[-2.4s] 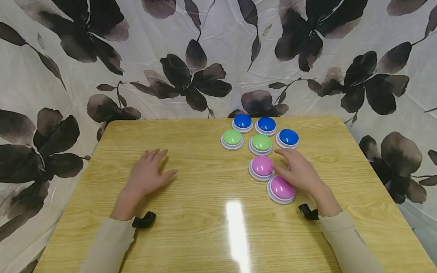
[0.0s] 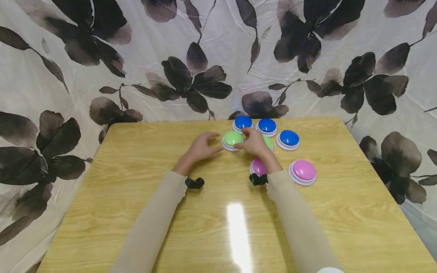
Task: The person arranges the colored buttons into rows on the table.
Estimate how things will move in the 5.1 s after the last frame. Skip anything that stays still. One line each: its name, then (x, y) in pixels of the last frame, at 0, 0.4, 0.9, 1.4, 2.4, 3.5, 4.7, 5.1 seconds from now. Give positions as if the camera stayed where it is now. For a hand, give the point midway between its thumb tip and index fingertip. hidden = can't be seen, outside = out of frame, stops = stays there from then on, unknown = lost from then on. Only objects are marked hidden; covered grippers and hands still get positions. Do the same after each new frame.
green button with white base: (233, 140) (233, 140) (232, 139) (230, 139) (211, 146) (216, 154) stops
left hand: (215, 141) (218, 139) (221, 140) (220, 141) (201, 146) (205, 155) (207, 156) (208, 152)
right hand: (231, 137) (231, 137) (231, 138) (228, 140) (208, 146) (213, 155) (215, 156) (221, 151)

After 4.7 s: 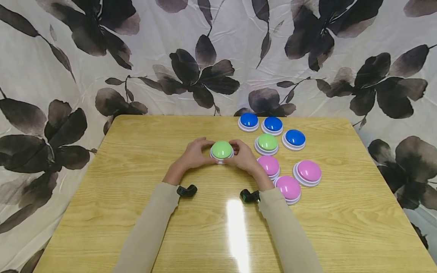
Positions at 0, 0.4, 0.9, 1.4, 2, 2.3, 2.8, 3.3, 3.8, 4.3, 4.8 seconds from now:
pink button with white base: (268, 167) (268, 167) (268, 167) (268, 167) (268, 167) (267, 166) (267, 165) (267, 165) (266, 165) (267, 162) (255, 155)
left hand: (211, 151) (213, 146) (229, 149) (248, 154) (253, 159) (253, 160) (256, 162) (257, 164) (258, 165) (257, 163) (245, 155)
right hand: (219, 151) (226, 146) (246, 146) (260, 152) (264, 158) (264, 160) (264, 164) (263, 164) (261, 164) (261, 162) (250, 154)

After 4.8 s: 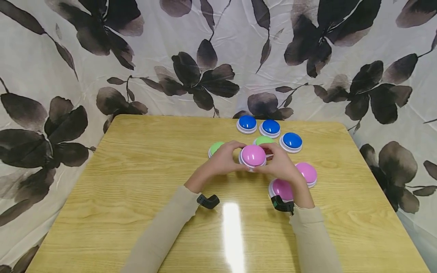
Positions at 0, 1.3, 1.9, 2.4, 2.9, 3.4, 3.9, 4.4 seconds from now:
pink button with white base: (253, 157) (202, 150) (191, 145) (190, 143) (191, 144) (192, 146) stops
left hand: (243, 157) (192, 151) (183, 147) (182, 144) (183, 145) (184, 147) stops
right hand: (248, 157) (199, 150) (189, 146) (188, 143) (189, 145) (190, 147) stops

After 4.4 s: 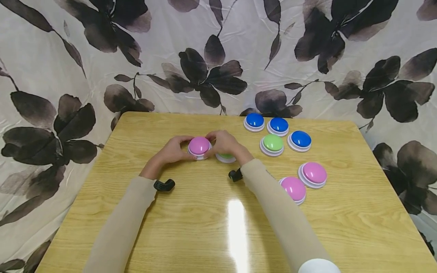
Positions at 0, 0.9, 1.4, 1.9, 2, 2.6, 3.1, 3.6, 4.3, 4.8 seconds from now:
left hand: (191, 148) (193, 150) (194, 150) (195, 150) (195, 150) (190, 143) (216, 144) (240, 145) (259, 140) (264, 143)
right hand: (198, 147) (200, 149) (201, 149) (202, 149) (202, 148) (234, 131) (265, 133) (273, 140) (272, 140) (270, 143)

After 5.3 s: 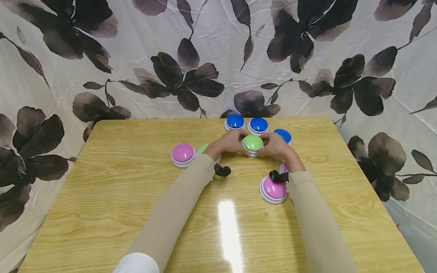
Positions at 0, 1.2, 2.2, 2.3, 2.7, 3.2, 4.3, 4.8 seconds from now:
green button with white base: (253, 144) (244, 133) (206, 141) (201, 141) (182, 141) (164, 142) (155, 148) (156, 152)
left hand: (245, 145) (235, 133) (196, 142) (193, 142) (173, 142) (155, 144) (148, 150) (150, 153)
right hand: (248, 146) (240, 134) (201, 143) (198, 143) (179, 143) (163, 144) (154, 149) (155, 152)

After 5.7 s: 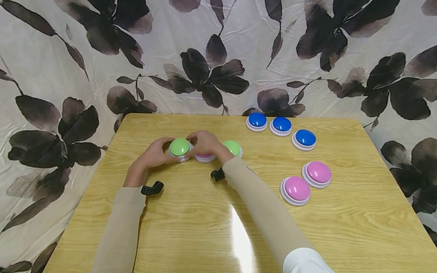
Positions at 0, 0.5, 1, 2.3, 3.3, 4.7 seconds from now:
left hand: (174, 149) (174, 150) (174, 152) (173, 140) (236, 157) (279, 181)
right hand: (179, 148) (179, 148) (181, 144) (225, 132) (286, 145) (301, 183)

